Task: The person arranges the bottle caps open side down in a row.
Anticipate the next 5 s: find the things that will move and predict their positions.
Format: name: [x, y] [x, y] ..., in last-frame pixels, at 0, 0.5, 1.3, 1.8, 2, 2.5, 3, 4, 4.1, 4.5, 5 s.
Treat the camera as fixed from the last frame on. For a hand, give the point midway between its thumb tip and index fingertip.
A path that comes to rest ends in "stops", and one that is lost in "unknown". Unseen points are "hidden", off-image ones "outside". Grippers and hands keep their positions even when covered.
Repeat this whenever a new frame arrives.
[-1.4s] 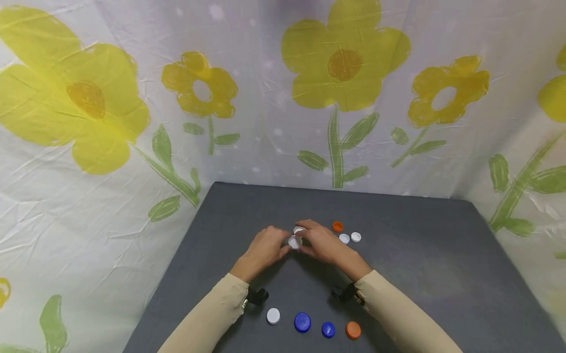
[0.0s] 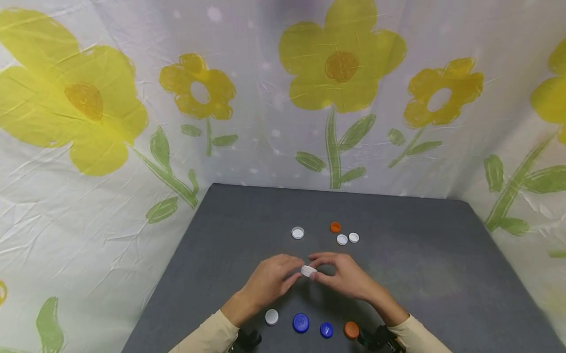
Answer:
large white bottle cap: [309, 271] [305, 266] [305, 264] [293, 261] [285, 266] [275, 278] [275, 283] stops
left hand: [298, 269] [296, 269] [296, 267] [285, 262] [276, 267] [266, 279] [263, 285] [267, 259] [271, 252] [279, 239] [286, 232]
right hand: [303, 272] [304, 266] [302, 264] [291, 261] [283, 266] [275, 278] [274, 284] [292, 249] [295, 242] [298, 233] [298, 231]

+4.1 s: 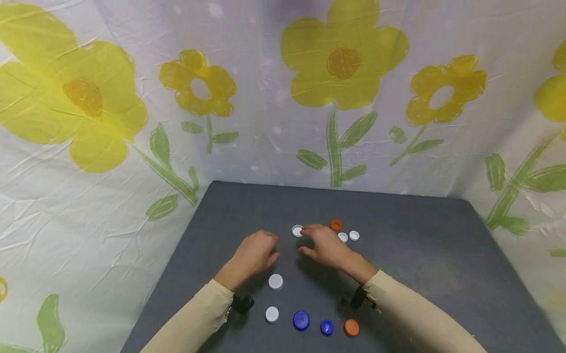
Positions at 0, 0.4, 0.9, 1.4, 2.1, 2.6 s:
left hand: [271, 250] [279, 237] [286, 230] [287, 232] [291, 231] [292, 231]

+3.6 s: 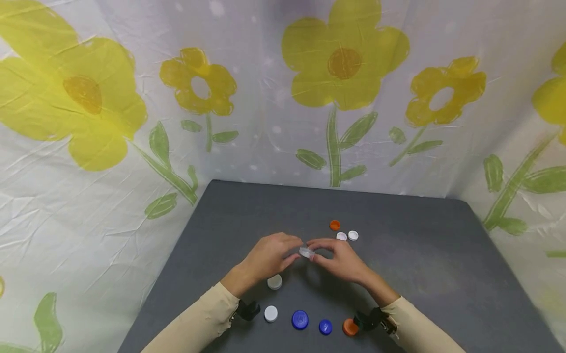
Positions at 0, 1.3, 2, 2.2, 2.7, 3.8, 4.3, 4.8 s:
large white bottle cap: [307, 252] [302, 253] [305, 261] [302, 268] [300, 283] [299, 288] stops
left hand: [296, 251] [292, 255] [296, 261] [293, 270] [287, 284] [291, 275] [306, 245] [325, 237]
right hand: [304, 253] [301, 252] [302, 261] [300, 268] [298, 283] [303, 277] [330, 242] [341, 233]

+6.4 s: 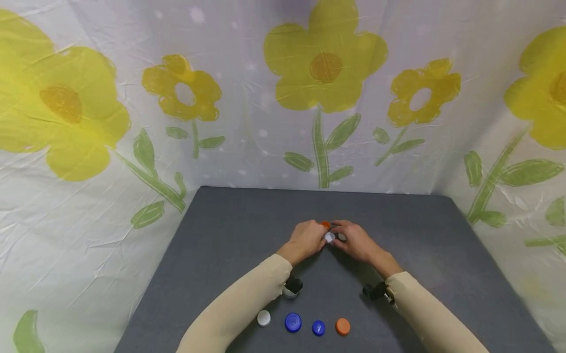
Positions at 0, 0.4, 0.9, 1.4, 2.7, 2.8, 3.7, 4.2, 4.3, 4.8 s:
white bottle cap with green logo: [329, 237] [326, 240] [322, 251] [319, 264] [313, 268] [313, 269] [318, 278] [315, 288] stops
left hand: [318, 237] [316, 241] [313, 250] [308, 264] [306, 270] [306, 272] [310, 280] [305, 289] stops
right hand: [325, 237] [320, 239] [318, 250] [313, 264] [311, 268] [310, 268] [314, 278] [313, 287] stops

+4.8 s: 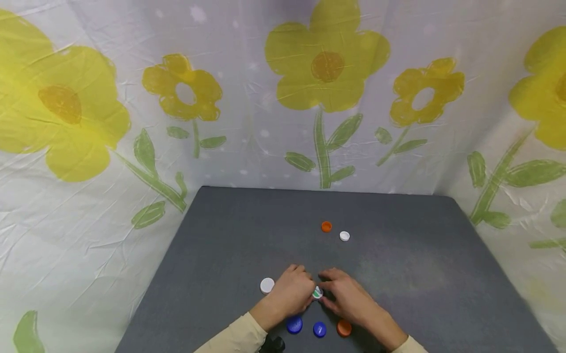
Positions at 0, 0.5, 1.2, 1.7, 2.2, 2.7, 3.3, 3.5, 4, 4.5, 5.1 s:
orange bottle cap: [326, 227] [326, 227] [326, 227] [326, 227] [326, 227] [327, 226] [329, 225] [329, 226] [329, 231] [329, 243] [328, 265]
left hand: [307, 292] [302, 275] [308, 235] [313, 225] [315, 224] [317, 228] [319, 226] [320, 226] [320, 230] [320, 244] [318, 265]
right hand: [313, 291] [323, 278] [333, 236] [327, 225] [326, 226] [326, 229] [327, 226] [328, 226] [325, 231] [326, 244] [323, 265]

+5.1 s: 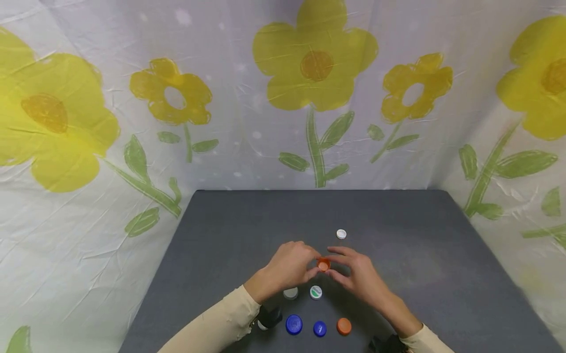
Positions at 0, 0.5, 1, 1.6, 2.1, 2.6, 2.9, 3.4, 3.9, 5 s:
orange bottle cap: [324, 265] [327, 268] [321, 274] [322, 268] [332, 267] [339, 274] [338, 283] [337, 287] stops
left hand: [314, 265] [315, 268] [314, 274] [312, 269] [321, 267] [331, 275] [327, 284] [324, 289] [325, 289] [328, 245]
right hand: [319, 264] [322, 268] [318, 273] [319, 266] [329, 269] [335, 276] [333, 283] [334, 287] [334, 289] [346, 241]

